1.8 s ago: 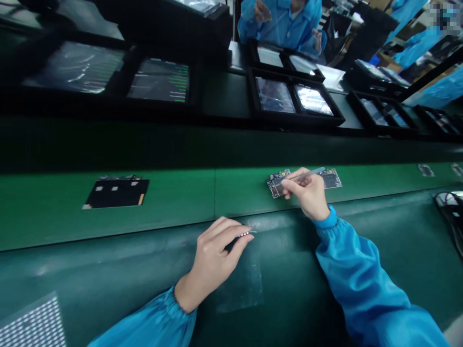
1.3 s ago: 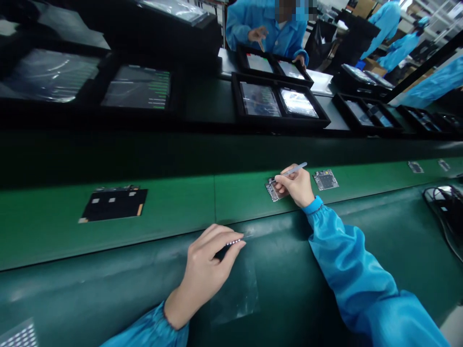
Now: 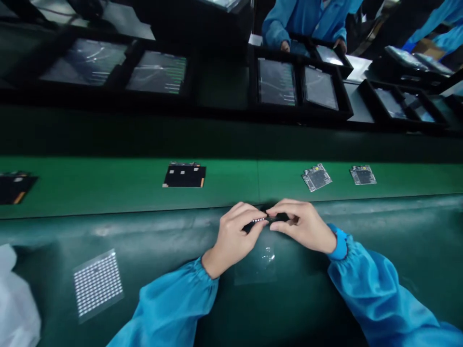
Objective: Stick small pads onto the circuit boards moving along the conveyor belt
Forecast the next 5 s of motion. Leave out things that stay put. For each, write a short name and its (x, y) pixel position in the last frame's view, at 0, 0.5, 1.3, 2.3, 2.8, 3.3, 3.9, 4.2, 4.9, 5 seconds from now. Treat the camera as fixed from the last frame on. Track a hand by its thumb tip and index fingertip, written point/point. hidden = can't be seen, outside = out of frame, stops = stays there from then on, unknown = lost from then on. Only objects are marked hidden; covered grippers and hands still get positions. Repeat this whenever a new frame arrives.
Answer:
metal tweezers: (281, 218) (286, 214) (286, 216) (264, 166) (296, 197) (300, 192) (292, 210) (292, 209) (293, 208) (305, 199)
black circuit board: (184, 175) (184, 175) (184, 175) (266, 164) (303, 174) stops
right hand: (272, 222)/(269, 213) (271, 219)/(270, 219) (274, 219)/(272, 220) (257, 175)/(254, 152) (298, 196)/(290, 197) (296, 196)/(295, 193) (282, 216)/(280, 213) (280, 215)/(279, 213) (281, 213)/(279, 215) (288, 202)/(288, 204)

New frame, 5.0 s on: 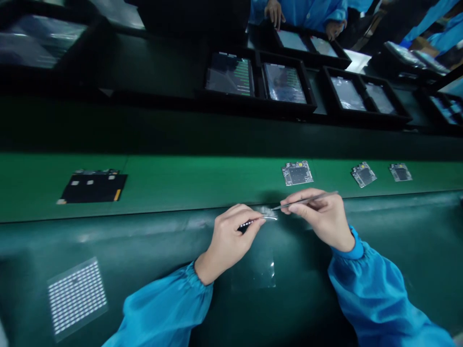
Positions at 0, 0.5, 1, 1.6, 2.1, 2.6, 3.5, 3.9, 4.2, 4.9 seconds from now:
metal tweezers: (305, 200) (317, 160) (321, 164) (305, 179) (214, 173) (199, 179) (307, 203) (299, 214) (298, 214) (307, 197)
narrow strip of small pads: (252, 222) (248, 221) (248, 221) (248, 220) (260, 236) (266, 237) (255, 225) stops
black circuit board: (93, 187) (93, 187) (93, 187) (93, 187) (93, 187) (173, 182) (286, 176) stops
left hand: (262, 219)/(265, 222) (261, 219)/(263, 222) (260, 218)/(263, 222) (259, 218)/(261, 222) (273, 235)/(274, 240) (275, 238)/(274, 241) (265, 222)/(268, 228) stops
right hand: (288, 204)/(287, 205) (303, 160)/(309, 158) (305, 164)/(309, 163) (311, 176)/(301, 166) (208, 184)/(202, 165) (198, 189)/(186, 165) (286, 213)/(285, 207) (276, 223)/(275, 225) (274, 224)/(277, 229) (284, 200)/(286, 205)

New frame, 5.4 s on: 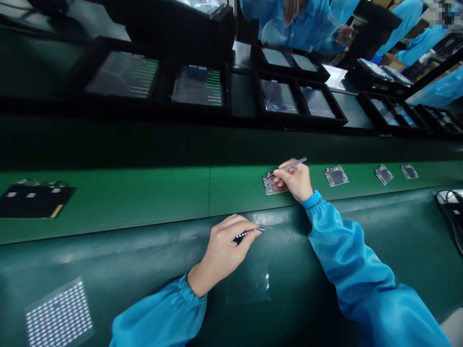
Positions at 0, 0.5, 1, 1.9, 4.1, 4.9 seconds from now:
metal tweezers: (290, 166) (294, 168) (290, 182) (283, 237) (239, 172) (279, 228)
narrow strip of small pads: (246, 233) (245, 232) (244, 234) (249, 239) (233, 276) (234, 252)
left hand: (257, 229)/(260, 232) (257, 229)/(260, 232) (257, 229)/(259, 233) (262, 239)/(264, 240) (229, 285)/(228, 279) (241, 251)/(244, 252)
right hand: (273, 171)/(280, 168) (277, 173)/(283, 173) (291, 182)/(280, 175) (269, 239)/(265, 234) (229, 190)/(227, 157) (271, 237)/(265, 228)

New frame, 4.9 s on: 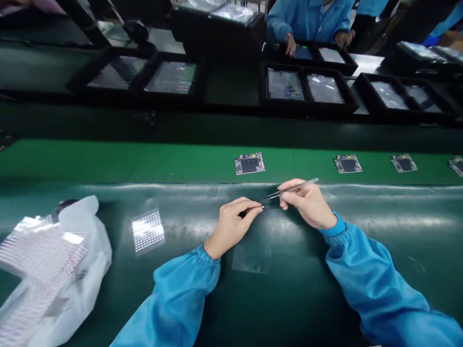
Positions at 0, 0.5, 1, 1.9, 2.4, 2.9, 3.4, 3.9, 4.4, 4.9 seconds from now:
metal tweezers: (293, 188) (285, 194) (285, 194) (280, 148) (283, 154) (289, 152) (270, 135) (188, 129) (241, 128) (278, 181)
narrow strip of small pads: (255, 207) (254, 209) (254, 209) (250, 210) (250, 211) (249, 211) (250, 213) (251, 219) (250, 213) (250, 211)
black circuit board: (143, 120) (143, 120) (143, 120) (143, 120) (143, 120) (143, 120) (143, 120) (165, 117) (234, 135) (251, 151)
left hand: (261, 207)/(263, 209) (260, 208)/(263, 210) (260, 208)/(263, 210) (259, 207)/(262, 211) (258, 208)/(261, 211) (258, 208)/(261, 210) (260, 209)/(263, 213) (258, 214)/(259, 223) (261, 210)/(264, 213) (259, 208)/(262, 211)
right hand: (285, 192)/(281, 190) (273, 199)/(274, 203) (272, 198)/(275, 201) (266, 152)/(270, 151) (272, 156)/(273, 157) (278, 156)/(278, 157) (267, 141)/(262, 145) (182, 138)/(194, 128) (237, 144)/(237, 123) (275, 173)/(269, 184)

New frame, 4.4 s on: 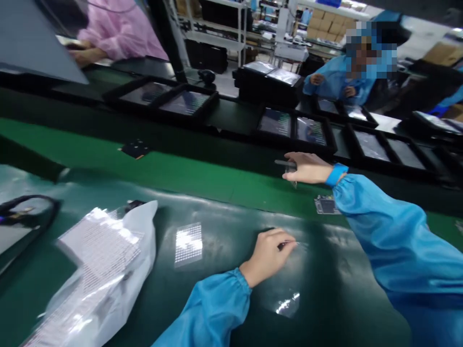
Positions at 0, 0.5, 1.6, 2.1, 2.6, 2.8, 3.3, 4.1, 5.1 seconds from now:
metal tweezers: (285, 164) (322, 219) (327, 216) (308, 179) (311, 181) (318, 184) (318, 197) (184, 165) (324, 232)
narrow strip of small pads: (285, 244) (286, 242) (286, 244) (284, 243) (284, 243) (285, 244) (284, 241) (196, 270) (281, 245)
black circuit board: (292, 173) (354, 206) stops
black circuit board: (135, 149) (135, 149) (135, 149) (135, 149) (135, 149) (135, 149) (135, 149) (181, 159) (305, 200)
left hand: (296, 243)/(299, 247) (296, 241)/(297, 244) (297, 241)/(298, 245) (295, 241)/(297, 245) (294, 241)/(296, 245) (294, 241)/(296, 245) (296, 241)/(298, 244) (211, 263)/(214, 265) (291, 245)/(292, 246)
right hand: (280, 176)/(281, 159) (322, 212)/(311, 220) (309, 217)/(313, 219) (293, 181)/(301, 180) (296, 185)/(303, 184) (306, 186)/(304, 187) (311, 195)/(304, 196) (184, 170)/(191, 161) (310, 239)/(306, 234)

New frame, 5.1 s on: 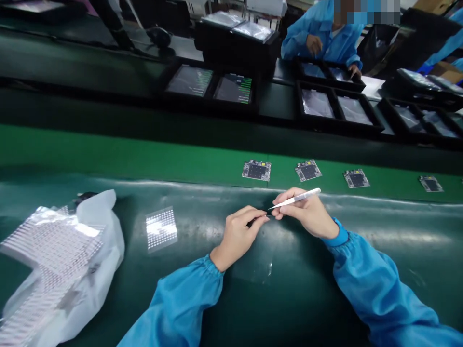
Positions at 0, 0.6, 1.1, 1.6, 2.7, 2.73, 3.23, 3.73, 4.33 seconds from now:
metal tweezers: (295, 200) (286, 205) (287, 203) (291, 154) (288, 166) (288, 167) (291, 215) (314, 222) (321, 223)
narrow strip of small pads: (256, 219) (260, 221) (260, 220) (256, 221) (255, 220) (255, 220) (269, 218) (293, 223) (298, 222)
left hand: (266, 217)/(268, 218) (268, 218)/(270, 220) (268, 218)/(270, 220) (266, 217)/(268, 219) (264, 216)/(266, 218) (264, 216)/(266, 218) (275, 217)/(278, 218) (300, 226)/(301, 220) (309, 223)/(304, 223)
right hand: (280, 208)/(279, 204) (270, 214)/(277, 212) (270, 212)/(277, 211) (273, 160)/(282, 159) (289, 166)/(282, 166) (289, 169)/(281, 167) (280, 218)/(276, 220) (305, 223)/(301, 227) (313, 225)/(309, 226)

